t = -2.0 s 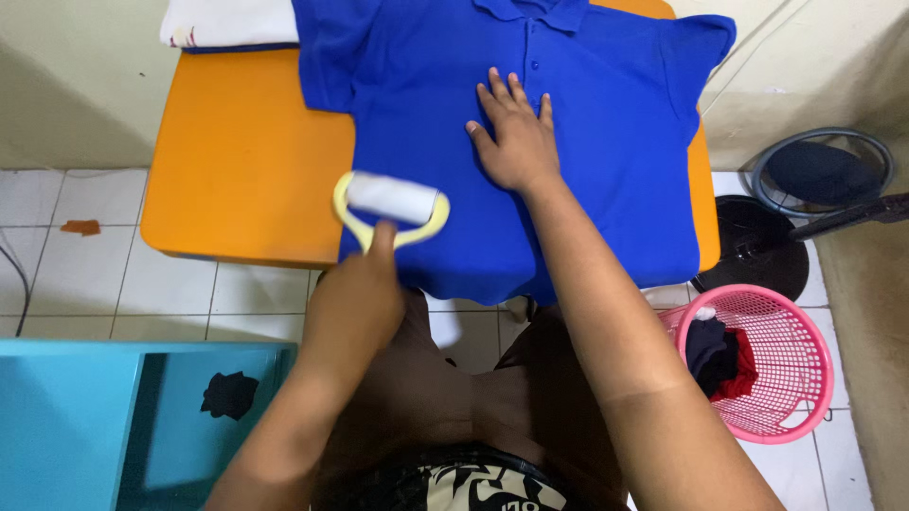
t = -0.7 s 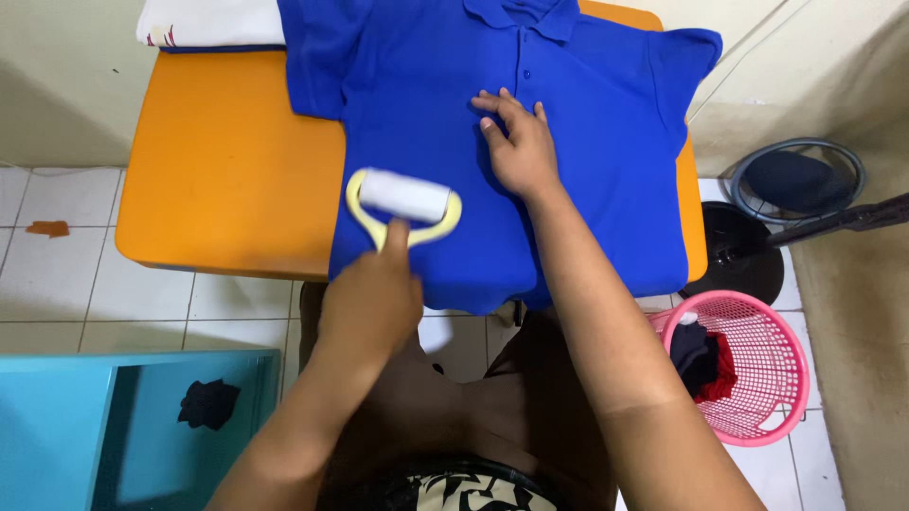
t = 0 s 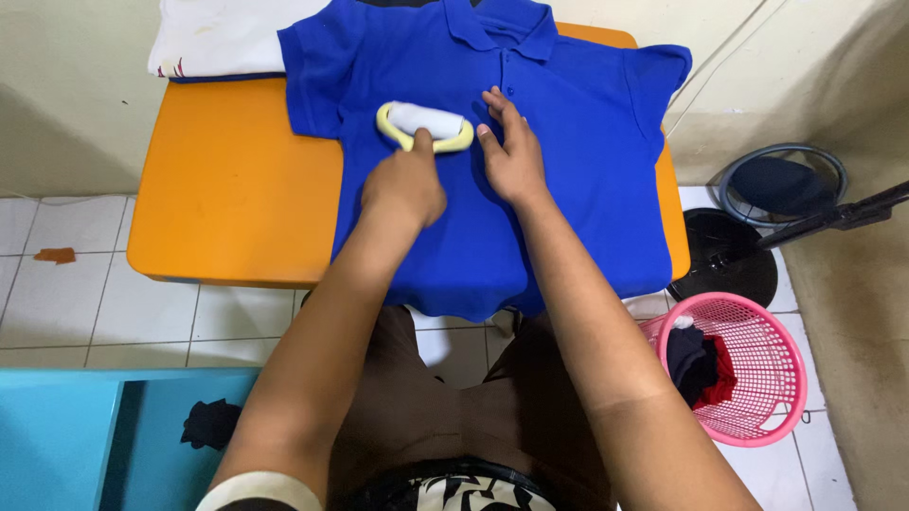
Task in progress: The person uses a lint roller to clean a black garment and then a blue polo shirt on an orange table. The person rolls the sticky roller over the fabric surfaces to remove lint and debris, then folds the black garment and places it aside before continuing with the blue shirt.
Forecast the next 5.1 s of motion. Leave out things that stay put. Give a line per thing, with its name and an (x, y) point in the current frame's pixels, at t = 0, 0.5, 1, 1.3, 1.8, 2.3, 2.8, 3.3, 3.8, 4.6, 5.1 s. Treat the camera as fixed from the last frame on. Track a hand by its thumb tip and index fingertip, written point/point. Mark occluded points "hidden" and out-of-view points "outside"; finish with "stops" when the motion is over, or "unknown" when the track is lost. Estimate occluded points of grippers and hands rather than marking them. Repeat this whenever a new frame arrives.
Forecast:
yellow-handled lint roller: (425, 128) (421, 166) (407, 242) (441, 146) (445, 144) (413, 259) (464, 115) (440, 228) (452, 198) (462, 221) (471, 197)
left hand: (422, 185)/(418, 140) (428, 228)/(416, 182) (411, 304)/(398, 266) (436, 200)/(432, 162) (444, 198)/(437, 161) (408, 325)/(398, 286) (459, 157)/(453, 120) (429, 287)/(428, 241) (444, 254)/(443, 218) (455, 274)/(452, 240) (462, 251)/(460, 213)
right hand: (482, 129)/(487, 95) (483, 124)/(480, 101) (482, 130)/(476, 106) (518, 104)/(515, 82) (532, 101)/(521, 88) (506, 108)/(493, 96) (534, 99)/(521, 88) (545, 96)/(528, 86) (555, 99)/(541, 86) (539, 143)/(546, 107) (535, 144)/(548, 115)

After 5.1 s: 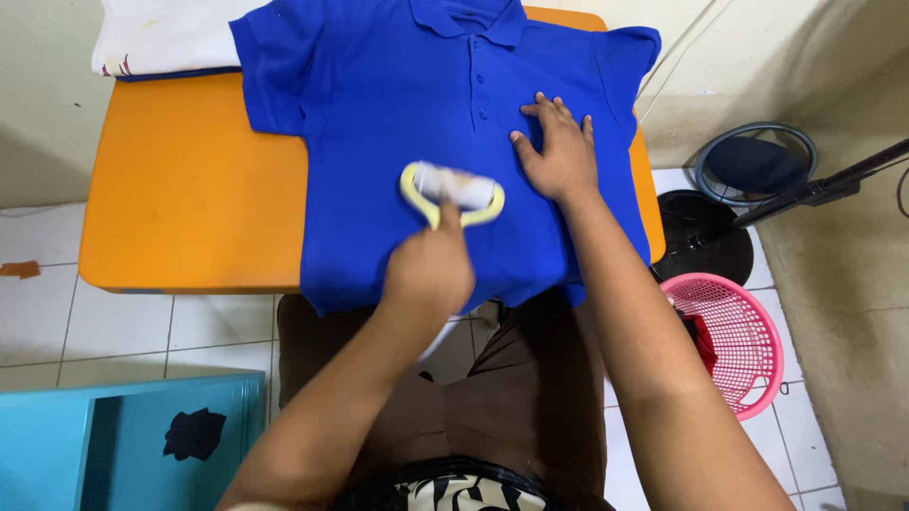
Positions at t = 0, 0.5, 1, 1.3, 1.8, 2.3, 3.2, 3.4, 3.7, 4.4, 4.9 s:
yellow-handled lint roller: (452, 196) (478, 123) (449, 271) (469, 212) (511, 118) (473, 247) (537, 129) (533, 148) (492, 260) (546, 154) (548, 143)
left hand: (445, 251)/(441, 212) (483, 170)/(475, 136) (441, 335)/(432, 290) (458, 271)/(456, 228) (507, 169)/(506, 132) (464, 313)/(459, 273) (522, 170)/(525, 142) (523, 193)/(526, 160) (479, 316)/(478, 287) (535, 195)/(536, 163) (535, 192)/(537, 159)
right hand: (515, 138)/(527, 108) (527, 140)/(522, 105) (523, 139)/(516, 104) (533, 133)/(529, 104) (612, 108)/(597, 98) (599, 105)/(581, 103) (607, 105)/(598, 97) (611, 105)/(607, 94) (617, 107)/(610, 94) (622, 110)/(603, 99) (599, 154)/(580, 131)

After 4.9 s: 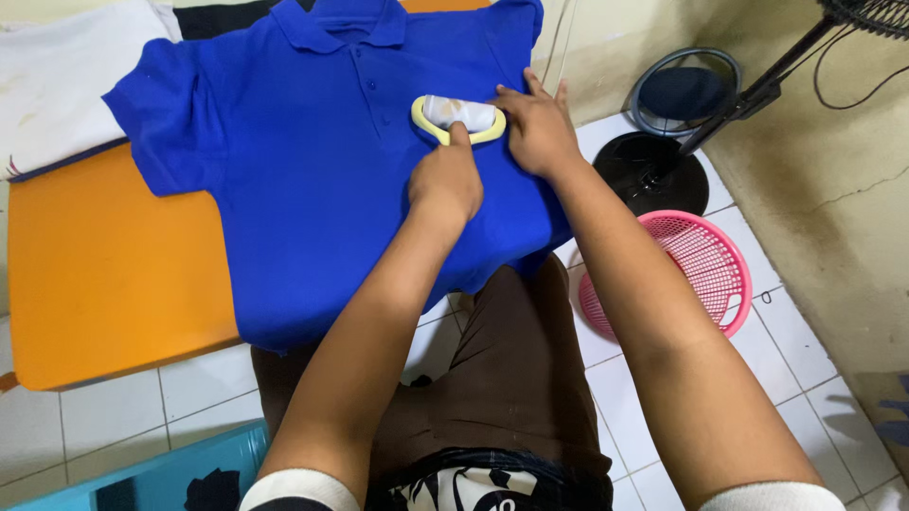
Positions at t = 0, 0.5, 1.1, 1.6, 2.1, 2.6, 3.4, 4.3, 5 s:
yellow-handled lint roller: (457, 122) (434, 251) (475, 110) (472, 121) (442, 245) (455, 198) (482, 68) (433, 162) (449, 71)
left hand: (458, 174)/(453, 140) (436, 311)/(422, 269) (469, 162)/(464, 120) (472, 189)/(463, 141) (441, 312)/(431, 275) (444, 258)/(443, 220) (486, 112)/(469, 78) (424, 221)/(437, 171) (446, 119)/(453, 76)
right hand: (514, 119)/(489, 101) (542, 96)/(529, 80) (544, 102)/(530, 86) (535, 113)/(525, 80) (506, 119)/(518, 83) (511, 118)/(505, 79) (513, 114)/(532, 76) (523, 112)/(529, 79) (507, 120)/(503, 89)

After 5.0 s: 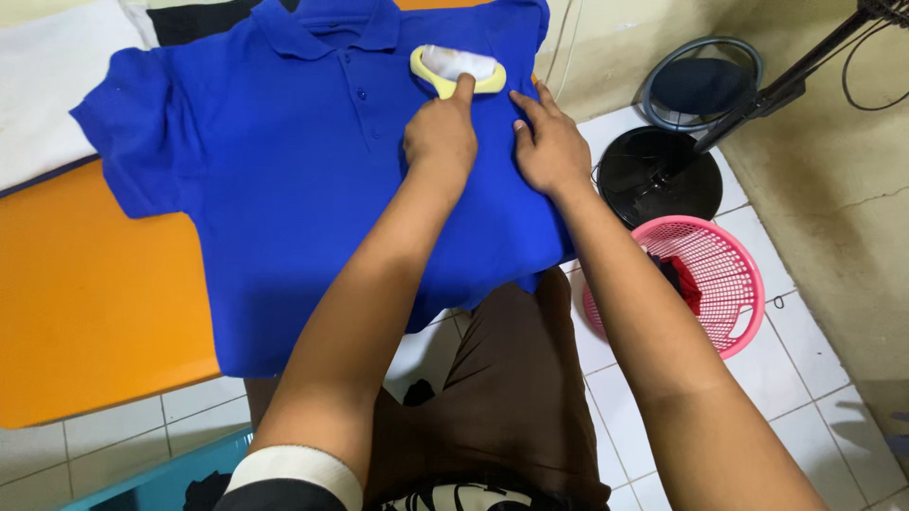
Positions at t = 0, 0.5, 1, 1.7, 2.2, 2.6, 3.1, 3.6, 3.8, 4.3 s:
yellow-handled lint roller: (456, 72) (463, 38) (437, 151) (450, 93) (461, 27) (451, 56) (411, 203) (441, 112) (450, 52) (457, 24)
left hand: (453, 123)/(461, 78) (453, 89)/(461, 45) (430, 208)/(438, 158) (446, 138)/(445, 103) (451, 74)/(450, 30) (449, 107)/(444, 64) (395, 268)/(398, 215) (437, 154)/(434, 125) (451, 94)/(443, 57) (448, 74)/(446, 25)
right hand: (516, 125)/(512, 92) (511, 125)/(515, 86) (513, 122)/(514, 87) (503, 134)/(502, 95) (502, 139)/(511, 96) (505, 136)/(513, 96) (516, 128)/(514, 92) (518, 127)/(519, 90) (517, 128)/(521, 90) (518, 135)/(520, 98)

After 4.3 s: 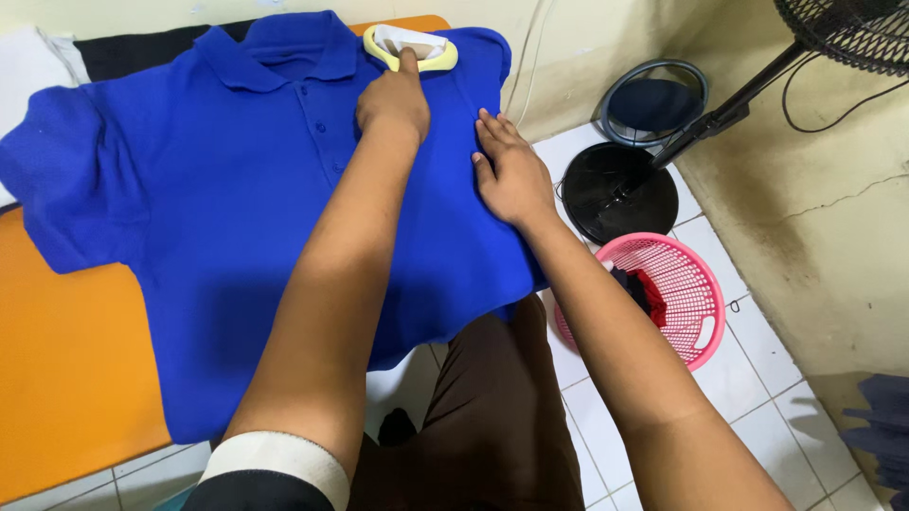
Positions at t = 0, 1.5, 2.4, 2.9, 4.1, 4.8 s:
yellow-handled lint roller: (411, 50) (415, 107) (411, 116) (361, 256) (237, 128) (232, 130)
left hand: (404, 99)/(399, 51) (412, 148)/(407, 111) (405, 165)/(404, 122) (335, 321)/(344, 267) (258, 179)/(229, 135) (246, 192)/(221, 139)
right hand: (477, 158)/(477, 122) (477, 159)/(478, 124) (477, 155)/(483, 121) (471, 150)/(474, 133) (318, 258)/(300, 207) (324, 248)/(312, 201)

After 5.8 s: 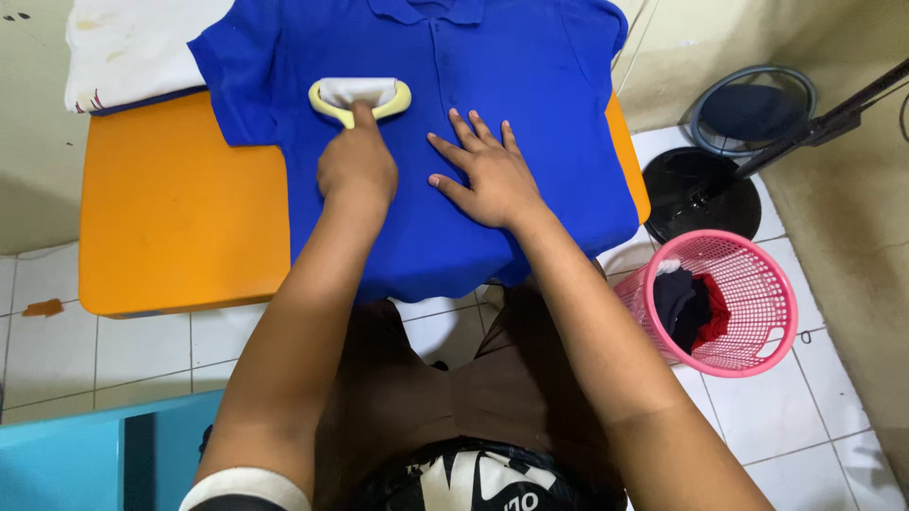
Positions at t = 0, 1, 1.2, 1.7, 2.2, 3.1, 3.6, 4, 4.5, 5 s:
yellow-handled lint roller: (359, 99) (276, 147) (209, 88) (222, 67) (148, 104) hidden hidden (239, 120) (253, 56) (246, 125)
left hand: (368, 152)/(355, 113) (283, 208)/(256, 164) (240, 142)/(166, 91) (244, 119)/(148, 57) (171, 100)/(103, 80) unknown
right hand: (431, 183)/(428, 137) (428, 179)/(423, 142) (348, 190)/(330, 139) (317, 184)/(303, 126) (314, 182)/(302, 133) (317, 186)/(304, 140) (315, 186)/(304, 138) (320, 176)/(311, 134) (323, 174)/(305, 137) (320, 173)/(314, 140)

